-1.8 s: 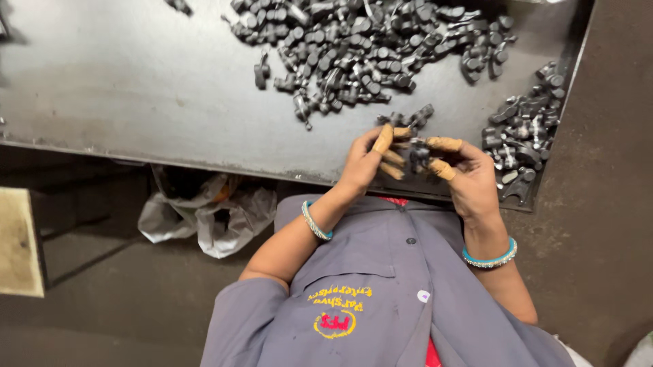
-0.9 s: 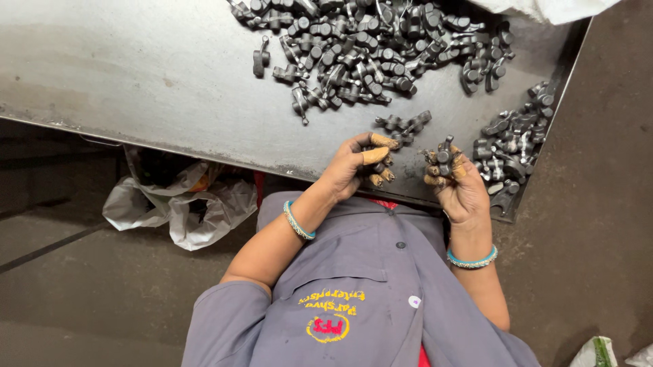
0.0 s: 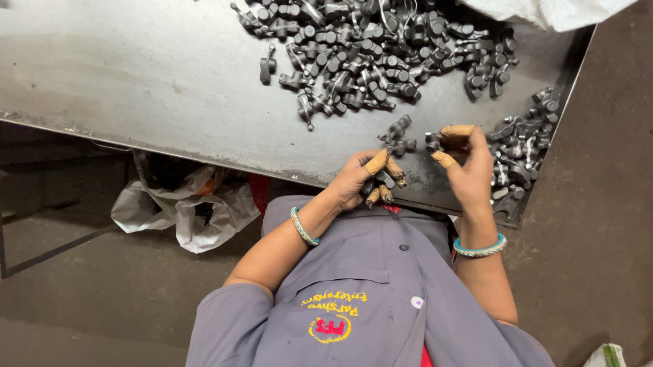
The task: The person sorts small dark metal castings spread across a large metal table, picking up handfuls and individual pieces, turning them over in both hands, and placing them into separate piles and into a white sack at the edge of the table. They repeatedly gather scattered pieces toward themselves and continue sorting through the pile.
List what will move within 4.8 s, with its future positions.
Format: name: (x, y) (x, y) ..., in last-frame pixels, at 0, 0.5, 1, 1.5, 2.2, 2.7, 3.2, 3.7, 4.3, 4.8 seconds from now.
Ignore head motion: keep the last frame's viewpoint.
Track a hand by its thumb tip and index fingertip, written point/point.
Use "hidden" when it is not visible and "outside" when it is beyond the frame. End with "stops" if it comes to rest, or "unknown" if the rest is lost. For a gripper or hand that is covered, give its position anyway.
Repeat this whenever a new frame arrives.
handful of dark metal castings: (377, 182) (381, 172) (369, 172) (372, 177) (370, 175) (370, 175) (390, 164) hidden hidden hidden
small dark metal casting: (441, 141) (408, 161) hidden hidden hidden hidden hidden hidden hidden hidden
small dark metal casting: (402, 147) (407, 150) (411, 152) (413, 166) hidden hidden hidden hidden hidden hidden
small dark metal casting: (398, 127) (398, 127) (398, 127) (398, 127) (430, 142) (444, 141) (434, 154) hidden hidden hidden
cluster of dark metal castings: hidden hidden hidden hidden hidden hidden hidden hidden (319, 91) (351, 117)
left hand: (382, 154)/(393, 170) (369, 141)/(396, 156) (352, 133)/(393, 157) (364, 141)/(397, 146) (365, 146)/(388, 162) (367, 146)/(393, 152) (395, 146)/(412, 140) unknown
right hand: (437, 153)/(448, 133) (422, 157)/(419, 143) (416, 159)/(422, 145) (429, 155)/(420, 150) (425, 151)/(438, 131) (452, 149)/(440, 132) (430, 164)/(434, 142) (433, 161)/(433, 147) (350, 127)/(352, 80) (376, 139)/(374, 116)

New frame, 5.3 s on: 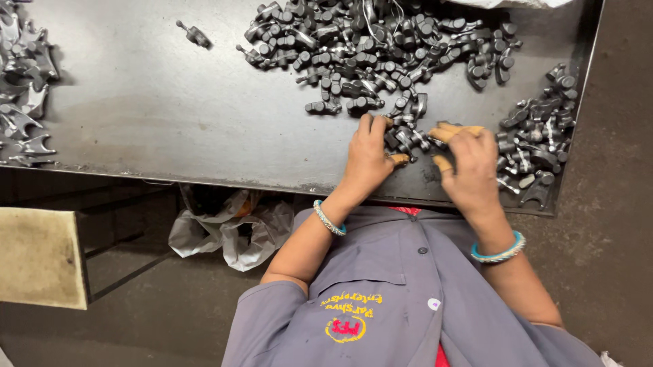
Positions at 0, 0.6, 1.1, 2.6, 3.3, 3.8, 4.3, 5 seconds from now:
handful of dark metal castings: hidden (378, 147) (402, 172) (396, 176) (399, 168) (409, 184) (379, 166) (374, 161)
small dark metal casting: hidden hidden (456, 125) (466, 129) (445, 149) (437, 153) hidden hidden
small dark metal casting: hidden hidden hidden hidden hidden (425, 106) (423, 110) (447, 154)
left hand: (404, 156)/(390, 124) (395, 147)/(387, 131) (393, 145)/(413, 157) (391, 145)/(408, 159) (423, 172)/(423, 161) (411, 155)/(423, 155) (385, 145)/(396, 140) (392, 157)/(390, 135)
right hand: (437, 160)/(435, 135) (447, 144)/(456, 124) (440, 162)/(441, 143) (446, 138)/(454, 120) (463, 146)/(461, 129) (448, 152)/(452, 146) (423, 126)/(410, 96) (452, 160)/(460, 142)

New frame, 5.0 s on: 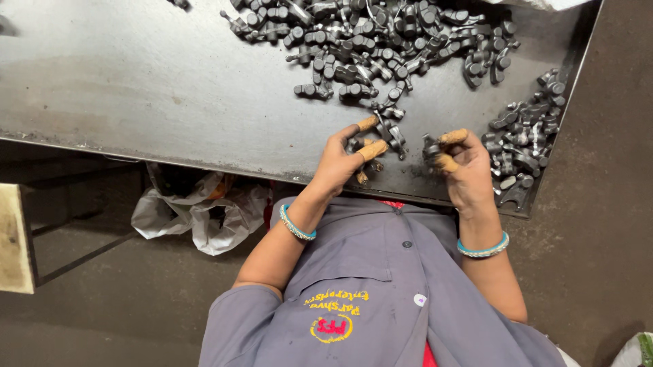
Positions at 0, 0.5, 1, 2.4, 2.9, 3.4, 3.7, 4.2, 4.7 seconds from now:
handful of dark metal castings: (359, 151) (374, 154) (372, 161) (379, 166) (380, 166) (381, 164) (381, 161) (365, 153) outside
small dark metal casting: (432, 150) (449, 142) hidden hidden hidden hidden hidden hidden hidden
small dark metal casting: (394, 137) (394, 137) (412, 142) hidden hidden hidden hidden hidden hidden
small dark metal casting: hidden (399, 111) (399, 111) (409, 110) (442, 131) (450, 132) (434, 143) hidden hidden
left hand: (378, 149)/(377, 125) (390, 150)/(395, 134) (364, 134)/(384, 137) (363, 146)/(399, 138) (363, 142)/(400, 141) (369, 140)/(395, 139) (368, 138)/(399, 138) (349, 130)/(380, 130) outside
right hand: (437, 156)/(446, 139) (461, 141)/(443, 136) (415, 152)/(422, 129) (410, 121)/(413, 95) (447, 144)/(451, 123) (461, 143)/(439, 130) (446, 146)/(427, 136) (397, 165)/(404, 141) (423, 157)/(426, 143)

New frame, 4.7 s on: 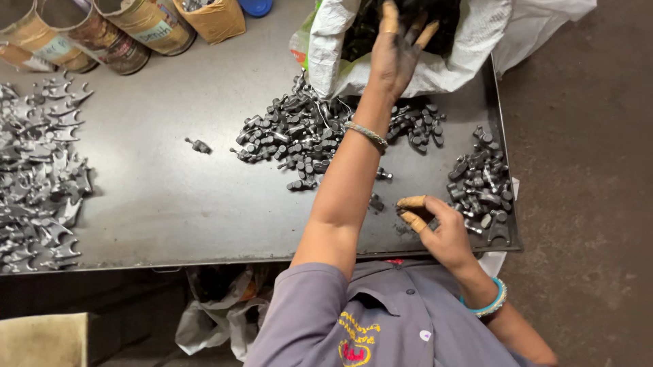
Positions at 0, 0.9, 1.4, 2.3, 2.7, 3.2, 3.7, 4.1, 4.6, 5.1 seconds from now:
small dark metal casting: (377, 203) (380, 198) (428, 206) (375, 225) hidden hidden hidden hidden hidden hidden
cluster of dark metal castings: (320, 180) (322, 181) (362, 186) (376, 186) (376, 186) (376, 186) hidden hidden hidden hidden
handful of dark metal castings: hidden hidden hidden hidden (361, 224) (383, 229) (366, 228) (373, 233) (372, 239) (377, 244)
small dark metal casting: hidden hidden hidden hidden hidden hidden hidden hidden (392, 184) (418, 202)
left hand: (386, 2)/outside (333, 201)/(319, 160) (372, 209)/(357, 174) (366, 202)/(384, 205) (357, 207)/(369, 207) (371, 209)/(391, 210) (359, 209)/(372, 206) (366, 210)/(385, 210) (364, 215)/(385, 216) (372, 221)/(393, 224)
right hand: (408, 216)/(406, 204) (381, 209)/(382, 189) (442, 208)/(439, 196) (401, 206)/(398, 192) (417, 196)/(413, 184) (415, 211)/(410, 204) (415, 200)/(415, 189) (425, 206)/(424, 199) (392, 192)/(395, 179) (429, 209)/(432, 193)

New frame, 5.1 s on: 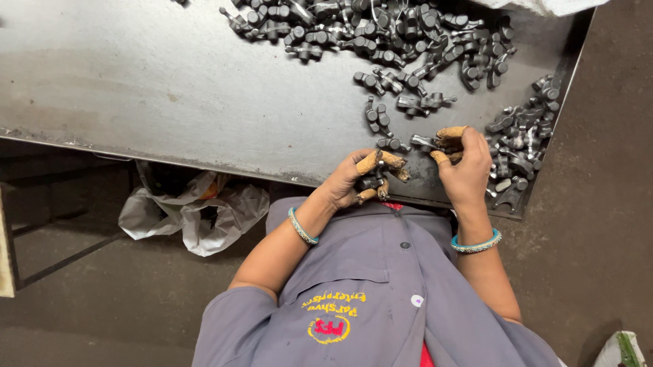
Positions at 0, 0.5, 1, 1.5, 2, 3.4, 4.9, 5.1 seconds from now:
handful of dark metal castings: (372, 178) (375, 174) (373, 170) (375, 173) (380, 168) (380, 161) hidden hidden
small dark metal casting: (428, 143) (433, 157) hidden hidden hidden hidden hidden hidden
small dark metal casting: (410, 105) (410, 105) (405, 105) (434, 138) (415, 154) hidden hidden hidden
left hand: (376, 154)/(395, 161) (376, 145)/(399, 144) (369, 145)/(388, 147) (372, 148)/(392, 151) (374, 148)/(393, 141) (378, 166)/(389, 142) outside outside
right hand: (437, 153)/(449, 138) (443, 158)/(448, 157) (410, 117)/(404, 97) (441, 149)/(450, 127) (435, 141)/(426, 135) (407, 168)/(408, 150) (428, 157)/(435, 155) (428, 158)/(436, 155)

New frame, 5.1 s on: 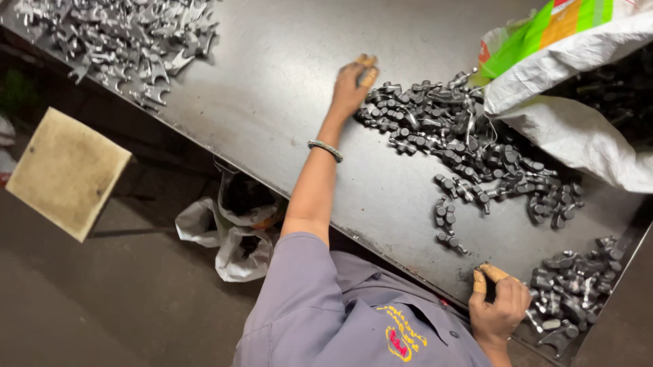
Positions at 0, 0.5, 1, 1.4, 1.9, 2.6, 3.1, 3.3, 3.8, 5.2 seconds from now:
small dark metal casting: (362, 73) (387, 132) hidden hidden hidden hidden hidden hidden hidden hidden
heap of dark metal castings: (396, 114) (403, 157) (455, 209) (450, 207) (447, 212) (458, 200) stops
small dark metal casting: hidden hidden hidden (429, 240) (445, 251) (469, 267) (461, 271) (416, 271) (416, 268) (423, 267)
left hand: (386, 58)/(383, 41) (403, 127)/(400, 118) (445, 188)/(417, 167) (421, 226)/(412, 182) (431, 253)/(437, 209) (448, 259)/(456, 242) (447, 252)/(451, 254) (440, 242)/(446, 256) (440, 248)/(443, 257) (436, 243)/(449, 263)
right hand: (479, 273)/(488, 273) (472, 274)/(480, 273) (465, 272)/(483, 265) (444, 265)/(439, 256) (437, 284)/(436, 271) (485, 277)/(488, 262) (470, 277)/(471, 268) (456, 272)/(471, 259) (475, 264)/(492, 252) (492, 277)/(491, 258)

